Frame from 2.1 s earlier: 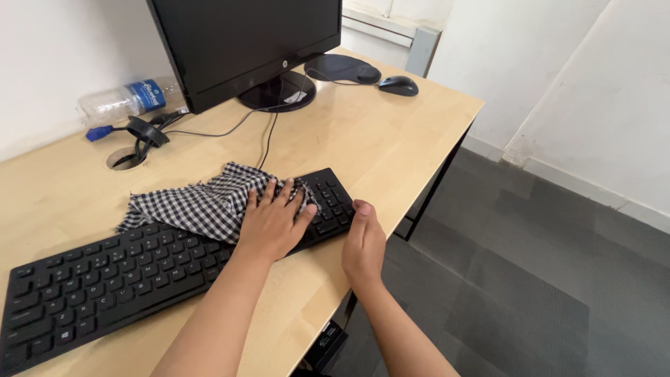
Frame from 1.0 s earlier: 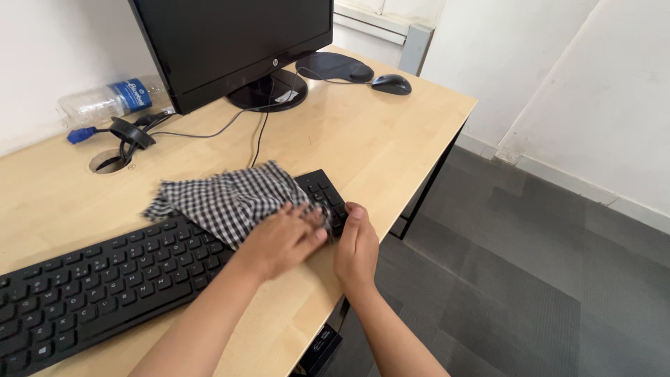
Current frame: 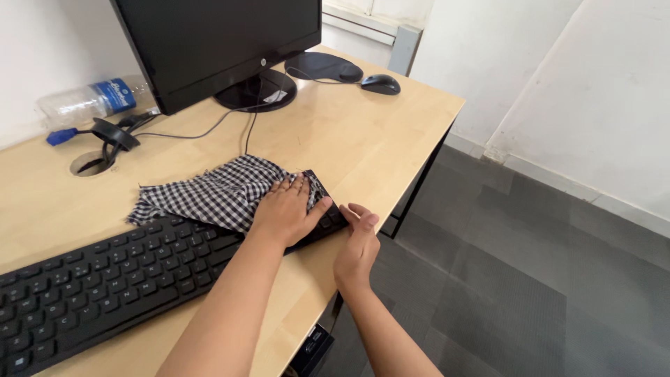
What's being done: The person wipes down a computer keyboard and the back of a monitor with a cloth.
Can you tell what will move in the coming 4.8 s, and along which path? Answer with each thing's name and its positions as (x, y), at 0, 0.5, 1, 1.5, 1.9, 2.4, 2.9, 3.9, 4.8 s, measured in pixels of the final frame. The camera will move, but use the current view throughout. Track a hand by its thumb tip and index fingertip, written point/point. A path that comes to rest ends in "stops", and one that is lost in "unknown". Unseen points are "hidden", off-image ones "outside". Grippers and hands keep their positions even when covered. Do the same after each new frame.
black-and-white checkered cloth: (228, 195) (258, 204) (260, 201) (247, 189) (228, 181) (117, 217) outside (89, 332) (216, 275)
left hand: (326, 201)/(301, 179) (335, 252)/(321, 244) (346, 235)/(335, 205) (343, 199)/(319, 173) (319, 175)/(308, 166) (201, 209)/(205, 207) (26, 279)/(18, 273) (243, 318)/(214, 283) (324, 232)/(312, 200)
right hand: (374, 216)/(350, 206) (386, 217)/(357, 206) (381, 215)/(358, 204) (373, 213)/(356, 202) (370, 212)/(356, 202) (361, 211)/(352, 204) (359, 213)/(353, 205) (353, 217)/(347, 209) (355, 218)/(347, 210)

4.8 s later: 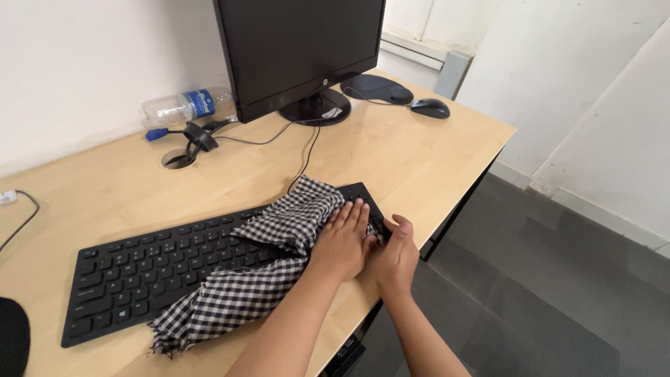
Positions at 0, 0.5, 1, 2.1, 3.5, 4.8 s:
black-and-white checkered cloth: (272, 262) (260, 302) (277, 283) (180, 278) (308, 257) (372, 255)
left hand: (371, 236)/(362, 206) (311, 239)/(328, 241) (164, 272)/(117, 260) (105, 274)/(112, 272) (113, 276)/(109, 275) (278, 276)/(237, 242)
right hand: (405, 225)/(394, 218) (294, 328)/(319, 266) (290, 276)/(314, 246) (180, 272)/(194, 252) (319, 227)/(314, 220) (379, 262)/(385, 233)

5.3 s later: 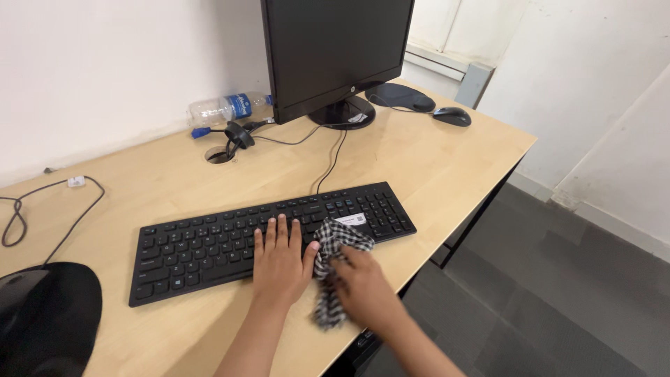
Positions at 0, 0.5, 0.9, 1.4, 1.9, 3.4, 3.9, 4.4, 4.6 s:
black-and-white checkered cloth: (335, 262) (365, 239) (323, 234) (318, 250) (305, 253) (172, 259) (162, 222) (367, 218) (279, 248)
left hand: (314, 243)/(293, 220) (313, 243)/(294, 220) (301, 241)/(282, 215) (331, 263)/(317, 223) (307, 241)/(293, 219) (144, 256)/(126, 259) (181, 249)/(153, 235) (292, 245)/(268, 227) (266, 240)/(246, 222)
right hand: (339, 282)/(335, 258) (363, 260)/(360, 235) (296, 243)/(300, 224) (355, 216)/(348, 213) (353, 225)/(367, 210) (357, 225)/(366, 211) (286, 295)/(317, 214) (371, 234)/(361, 212) (289, 272)/(286, 261)

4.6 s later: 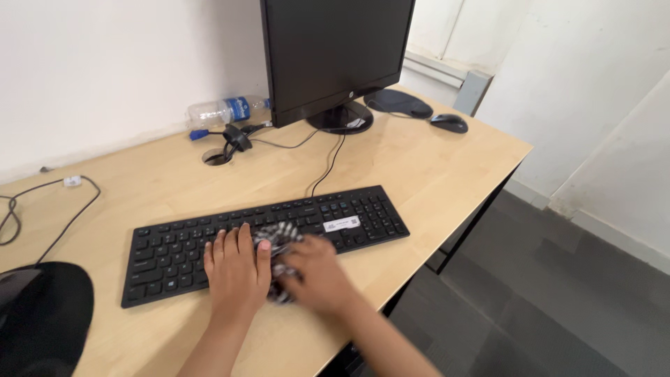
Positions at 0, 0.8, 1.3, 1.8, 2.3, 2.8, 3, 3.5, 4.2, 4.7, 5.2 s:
black-and-white checkered cloth: (278, 253) (340, 208) (322, 211) (401, 218) (342, 242) (350, 265) (376, 265) (378, 233) (436, 110) (444, 123) (421, 127)
black wired mouse: (449, 124) (449, 124) (449, 124) (449, 124) (449, 124) (449, 124) (449, 124) (449, 124) (449, 124) (432, 130) (402, 144)
left hand: (266, 246)/(246, 228) (277, 247)/(240, 229) (278, 247)/(244, 231) (274, 252)/(241, 234) (282, 267)/(248, 240) (289, 287)/(264, 244) (297, 273)/(271, 231) (339, 226)/(315, 205) (398, 150)/(371, 145) (416, 133)/(392, 132) (424, 153)/(386, 142)
right hand: (288, 278)/(286, 267) (331, 209)/(331, 198) (315, 228)/(300, 213) (395, 240)/(401, 223) (338, 278)/(331, 255) (368, 300)/(345, 284) (392, 291)/(377, 283) (401, 254)/(381, 246) (451, 121)/(435, 109) (445, 127)/(445, 118) (426, 130)/(417, 128)

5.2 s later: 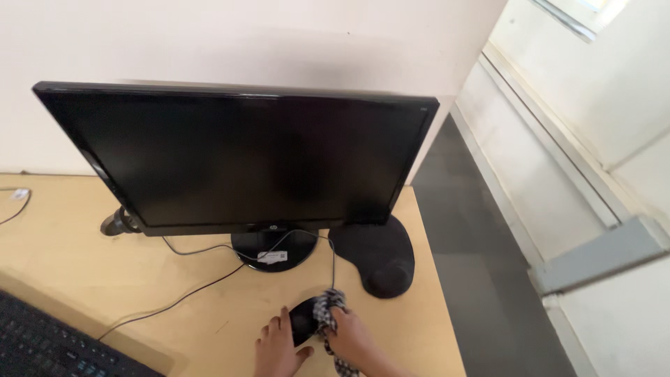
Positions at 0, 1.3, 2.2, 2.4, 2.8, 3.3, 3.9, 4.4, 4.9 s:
black-and-white checkered cloth: (333, 319) (302, 296) (311, 352) outside (322, 303) (339, 312) (274, 234) (86, 114) (101, 103)
black wired mouse: (306, 318) (289, 323) (290, 325) (288, 321) (297, 336) (309, 355) (233, 357) (222, 337) (222, 337)
left hand: (310, 354)/(281, 308) (312, 327)/(279, 321) (307, 331)/(275, 330) (310, 332)/(271, 329) (307, 349)/(265, 332) (310, 374)/(281, 342) (248, 376)/(210, 358) (70, 195)/(2, 163) (119, 151)/(115, 145)
right hand: (328, 331)/(331, 315) (294, 290)/(296, 303) (303, 318)/(272, 338) (293, 331)/(271, 346) (321, 297)/(314, 291) (304, 301)/(325, 304) (279, 237)/(281, 215) (75, 128)/(46, 89) (33, 109)/(49, 95)

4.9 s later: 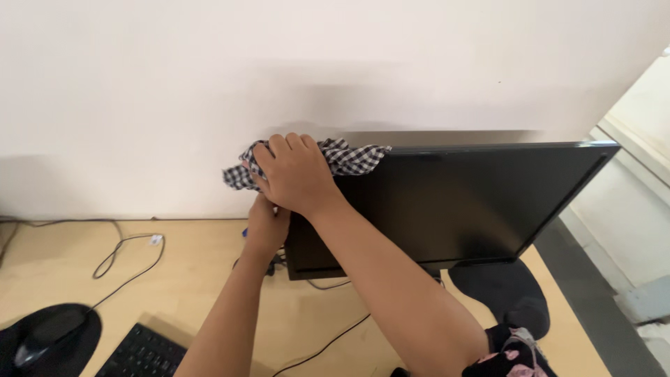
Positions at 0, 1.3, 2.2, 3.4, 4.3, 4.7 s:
black-and-white checkered cloth: (309, 160) (471, 154) (603, 140) (582, 173) (522, 188) (509, 211)
left hand: (288, 198)/(282, 191) (379, 182)/(348, 133) (382, 165)/(337, 154) (384, 166)/(342, 159) stops
right hand: (257, 170)/(269, 156) (434, 137)/(444, 142) (624, 134)/(600, 137) (550, 162)/(605, 152) (477, 183)/(475, 170) (469, 212)/(459, 204)

